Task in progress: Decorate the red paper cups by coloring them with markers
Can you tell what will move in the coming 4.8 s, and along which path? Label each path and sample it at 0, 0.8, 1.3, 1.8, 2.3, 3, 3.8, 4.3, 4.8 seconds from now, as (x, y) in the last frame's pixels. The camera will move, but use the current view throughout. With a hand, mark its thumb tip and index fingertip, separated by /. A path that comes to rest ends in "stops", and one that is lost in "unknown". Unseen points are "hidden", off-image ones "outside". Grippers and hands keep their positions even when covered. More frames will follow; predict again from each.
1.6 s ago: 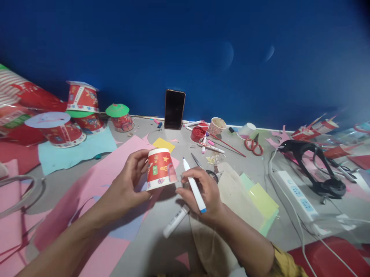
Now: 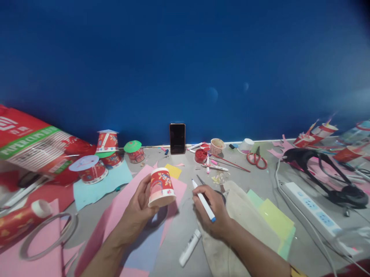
red patterned paper cup: (161, 188) (151, 182) (153, 181) (156, 182) (158, 186) (177, 202) (177, 203) (173, 187) (168, 184)
white marker with blue end: (203, 201) (196, 199) (184, 194) (189, 193) stops
left hand: (162, 203)/(153, 175) (142, 186)/(161, 187) (139, 186)/(160, 188) (144, 189)/(165, 190) (149, 188)/(160, 187) (170, 221)/(170, 183) (174, 212)/(174, 186) (172, 196)/(165, 175) (170, 198)/(158, 174)
right hand: (196, 198)/(194, 197) (196, 199)/(188, 191) (188, 199)/(181, 197) (195, 194)/(184, 193) (191, 189)/(187, 183) (180, 217)/(180, 178) (180, 211)/(178, 184) (189, 192)/(189, 172) (214, 168)/(211, 169)

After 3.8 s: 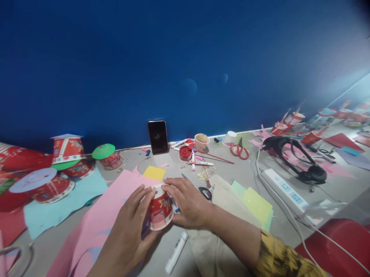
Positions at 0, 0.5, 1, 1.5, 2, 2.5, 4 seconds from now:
red patterned paper cup: (160, 209) (155, 192) (150, 190) (145, 190) (153, 196) (161, 207) (149, 197)
white marker with red tip: (202, 163) (202, 163) (202, 163) (191, 165) (186, 175) (172, 186) (194, 167)
left hand: (158, 219)/(156, 191) (155, 202)/(145, 180) (152, 205)/(137, 180) (142, 207)/(133, 179) (154, 208)/(142, 181) (159, 228)/(153, 185) (147, 210)/(140, 183)
right hand: (165, 216)/(159, 188) (174, 194)/(172, 174) (200, 165)/(197, 166) (192, 168)/(190, 165) (175, 199)/(178, 171) (169, 235)/(167, 183) (199, 174)/(194, 176)

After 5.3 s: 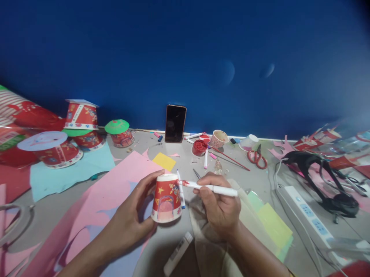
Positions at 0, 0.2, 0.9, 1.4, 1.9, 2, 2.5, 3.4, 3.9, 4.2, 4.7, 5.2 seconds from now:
red patterned paper cup: (166, 199) (166, 199) (167, 199) (166, 200) (167, 201) (167, 201) (167, 201) (167, 204) (164, 205) (163, 206) (161, 205) (165, 203)
white marker with red tip: (210, 189) (209, 189) (207, 188) (207, 191) (207, 189) (207, 191) (207, 194) (211, 190) (214, 188) (215, 187) (214, 193) (214, 199)
left hand: (158, 214)/(162, 176) (161, 213)/(162, 176) (161, 216)/(163, 176) (162, 216)/(163, 176) (163, 214)/(162, 176) (163, 216)/(163, 177) (163, 216)/(162, 177) (165, 216)/(161, 179) (164, 219)/(156, 178) (165, 223)/(156, 178) stops
right hand: (202, 185)/(195, 188) (202, 186)/(194, 188) (199, 185)/(194, 189) (199, 188)/(195, 193) (201, 186)/(195, 191) (200, 188)/(194, 195) (199, 190)/(194, 198) (204, 188)/(197, 192) (208, 184)/(203, 190) (209, 184)/(203, 190) (206, 189)/(203, 195) (206, 197)/(200, 203)

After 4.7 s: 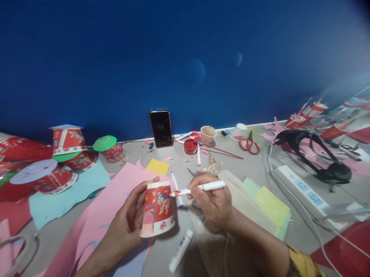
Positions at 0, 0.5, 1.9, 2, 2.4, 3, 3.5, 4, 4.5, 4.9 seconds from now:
white marker with red tip: (199, 189) (197, 195) (201, 182) (199, 177) (176, 185) (181, 188) (197, 198) (194, 198) (192, 201) (199, 189)
left hand: (163, 225)/(150, 184) (162, 225)/(154, 183) (158, 217)/(152, 182) (156, 218)/(153, 182) (155, 229)/(155, 183) (156, 232)/(153, 188) (158, 226)/(155, 188) (159, 230)/(157, 189) (163, 228)/(158, 189) (160, 224)/(155, 189)
right hand: (192, 186)/(189, 193) (190, 194)/(186, 201) (195, 177)/(191, 182) (195, 178)/(188, 177) (161, 246)/(166, 179) (167, 231)/(170, 181) (186, 199)/(179, 202) (184, 199)/(178, 203) (182, 201)/(177, 208) (191, 189)/(185, 190)

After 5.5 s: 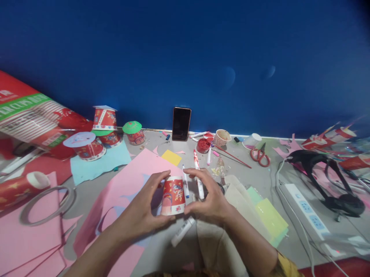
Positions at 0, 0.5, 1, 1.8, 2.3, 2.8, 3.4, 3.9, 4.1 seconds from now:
red patterned paper cup: (173, 195) (176, 191) (173, 194) (172, 189) (148, 200) (169, 214) (170, 194) stops
white marker with red tip: (198, 175) (199, 175) (196, 176) (219, 178) (198, 180) (188, 189) (209, 191) (207, 204) (206, 204)
left hand: (171, 210)/(169, 174) (174, 218)/(165, 169) (168, 212)/(172, 174) (171, 209)/(168, 171) (155, 188)/(173, 195) unknown
right hand: (178, 209)/(184, 173) (180, 218)/(185, 172) (178, 223)/(182, 173) (221, 179)/(205, 172) (183, 212)/(187, 177) (177, 260)/(175, 184) (195, 198)/(192, 184) (198, 205)/(191, 201) (197, 207)/(190, 201)

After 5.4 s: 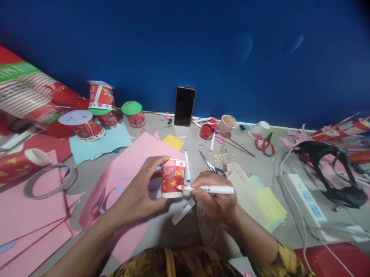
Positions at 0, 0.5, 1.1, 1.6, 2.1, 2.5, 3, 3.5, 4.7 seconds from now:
white marker with red tip: (206, 189) (207, 186) (212, 187) (210, 188) (214, 186) stops
right hand: (195, 189)/(189, 190) (197, 184)/(190, 188) (201, 187)/(193, 188) (199, 185)/(193, 189) (203, 181)/(197, 188) (203, 185)/(197, 192) (204, 188)/(198, 190) (203, 185)/(199, 191) (204, 187)/(202, 194)

